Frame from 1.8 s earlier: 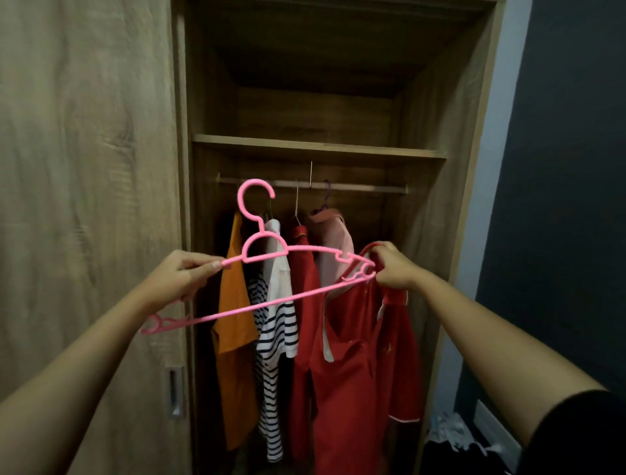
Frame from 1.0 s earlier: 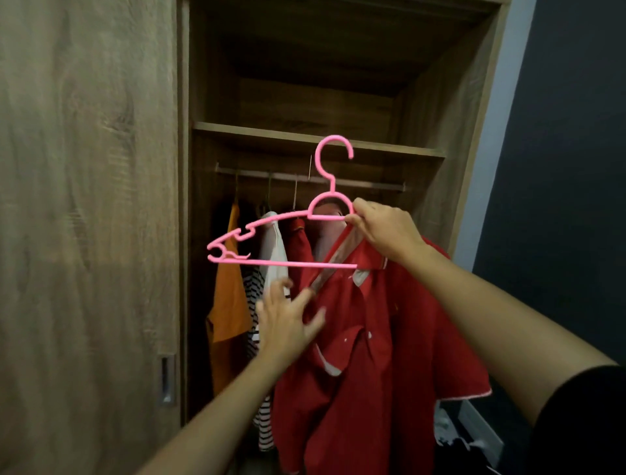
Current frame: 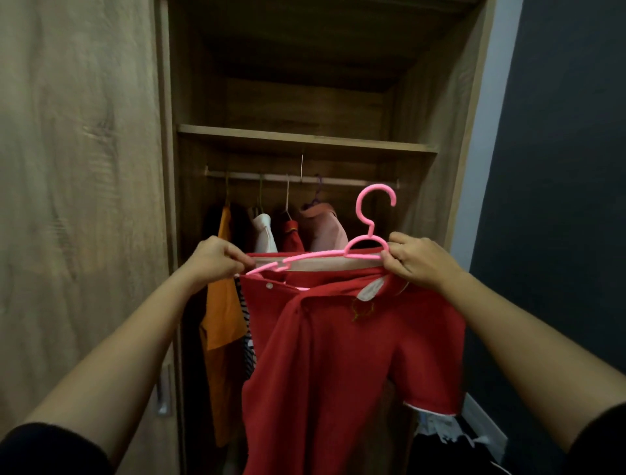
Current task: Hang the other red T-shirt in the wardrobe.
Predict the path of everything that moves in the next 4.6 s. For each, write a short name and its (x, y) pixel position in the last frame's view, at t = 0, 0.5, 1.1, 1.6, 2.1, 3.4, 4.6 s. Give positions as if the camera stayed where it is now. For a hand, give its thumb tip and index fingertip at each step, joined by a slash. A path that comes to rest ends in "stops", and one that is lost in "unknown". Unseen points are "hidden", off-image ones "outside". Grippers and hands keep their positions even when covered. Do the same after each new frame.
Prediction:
pink plastic hanger: (365, 256) (329, 242) (309, 234) (328, 231) (335, 240) (375, 249) (360, 209)
red polo shirt with white trim: (337, 353) (329, 366) (316, 348) (318, 342) (328, 347) (389, 344) (375, 279)
left hand: (242, 270)/(256, 267) (305, 278)/(302, 269) (279, 236)/(270, 241) (276, 231)/(275, 233) (258, 283)/(257, 278) (336, 246)/(332, 250) (347, 232)/(338, 207)
right hand: (380, 252)/(389, 258) (344, 233)/(350, 239) (384, 239)/(379, 249) (373, 236)/(374, 237) (376, 240)/(374, 240) (376, 257)/(378, 252) (367, 213)/(365, 207)

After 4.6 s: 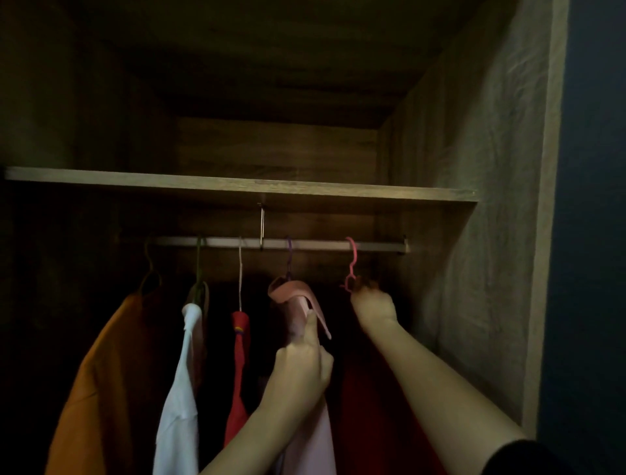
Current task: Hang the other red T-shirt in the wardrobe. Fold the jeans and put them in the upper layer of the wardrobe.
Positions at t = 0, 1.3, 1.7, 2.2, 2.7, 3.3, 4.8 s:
right hand: (362, 293)/(359, 282) outside unknown

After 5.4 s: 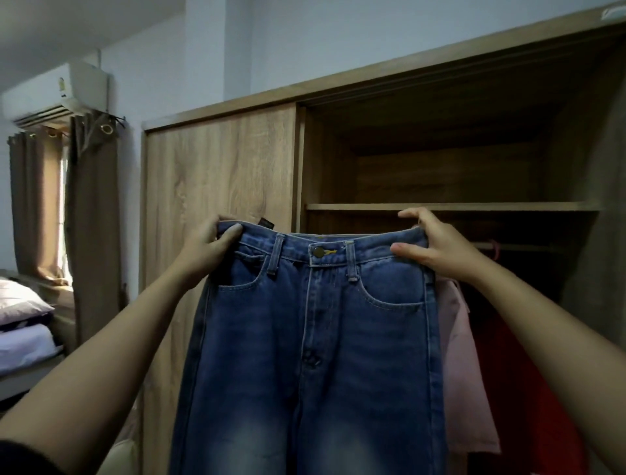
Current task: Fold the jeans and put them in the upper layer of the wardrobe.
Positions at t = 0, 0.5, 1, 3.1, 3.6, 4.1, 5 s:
blue jeans: (313, 357) (317, 359) (320, 355) hidden hidden (337, 414) (317, 373)
left hand: (239, 225)/(240, 224) (253, 240)/(252, 248) (319, 224)/(318, 230) unknown
right hand: (394, 248)/(396, 227) (391, 246)/(388, 257) (335, 224)/(329, 237) unknown

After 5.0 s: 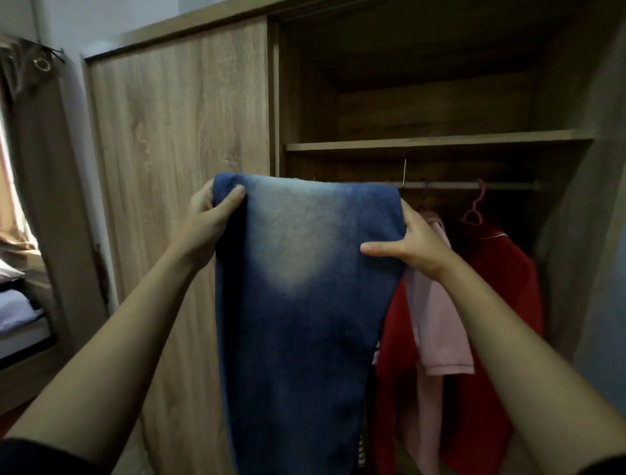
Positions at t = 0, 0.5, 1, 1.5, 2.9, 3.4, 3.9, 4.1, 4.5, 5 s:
blue jeans: (303, 313) (316, 300) (298, 325) (299, 324) (273, 295) (262, 256) (275, 278) (268, 288) (259, 300) (242, 312)
left hand: (247, 195)/(251, 189) (250, 190)/(247, 168) (222, 211)/(250, 234) (244, 264)/(216, 207) (216, 228)/(188, 152) (193, 165)/(176, 141) (187, 167)/(195, 176) (192, 176)/(195, 192) (181, 173)/(184, 185) (187, 171)/(199, 192)
right hand: (364, 246)/(368, 203) (390, 210)/(386, 199) (346, 264)/(346, 255) (354, 290)/(357, 235) (329, 240)/(407, 138) (347, 164)/(423, 73) (350, 166)/(365, 163) (350, 180)/(342, 203) (320, 253)/(330, 233) (334, 229)/(326, 223)

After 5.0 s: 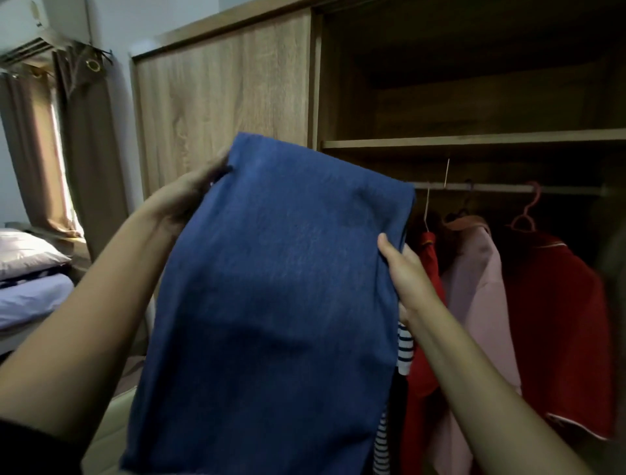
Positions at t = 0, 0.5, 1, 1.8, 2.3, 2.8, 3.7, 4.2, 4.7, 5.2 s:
blue jeans: (279, 313) (323, 336) (309, 337) (327, 289) (318, 284) (305, 278) (318, 269) (330, 297) (341, 320) (378, 286)
left hand: (231, 167)/(239, 189) (235, 246)/(231, 215) (230, 249)/(242, 218) (241, 218)/(221, 191) (222, 179)/(241, 188) (235, 193)/(243, 221) (276, 252)/(273, 222) unknown
right hand: (377, 232)/(368, 225) (389, 229)/(379, 232) (394, 277)/(394, 199) (428, 260)/(446, 159) (419, 186)/(414, 195) (374, 250)/(393, 228) (377, 280)/(410, 256) unknown

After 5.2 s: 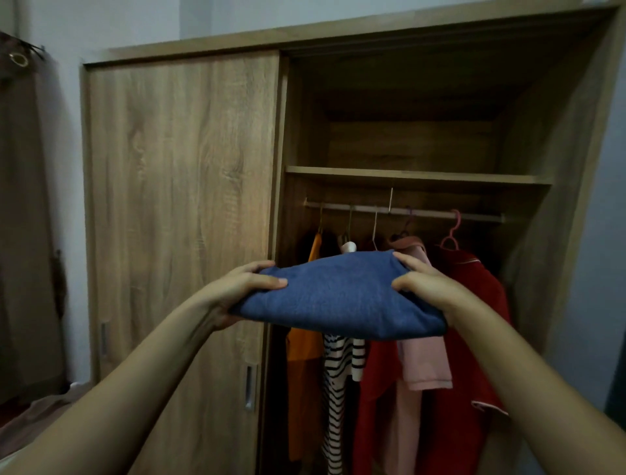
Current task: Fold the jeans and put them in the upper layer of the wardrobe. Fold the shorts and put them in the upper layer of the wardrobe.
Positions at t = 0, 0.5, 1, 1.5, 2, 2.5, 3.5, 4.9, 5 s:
blue jeans: (342, 296) (379, 204) (416, 150) (412, 164) (454, 154) (468, 163) hidden hidden hidden
left hand: (288, 275)/(283, 266) (334, 214)/(324, 162) (384, 150)/(374, 130) (393, 184)/(392, 148) (427, 154)/(438, 130) (442, 159)/(443, 151) (195, 405)/(185, 387) outside outside
right hand: (387, 287)/(389, 252) (430, 191)/(461, 149) (448, 135)/(471, 115) (422, 177)/(434, 138) (481, 161)/(478, 131) (500, 159)/(505, 147) (236, 399)/(241, 373) outside outside

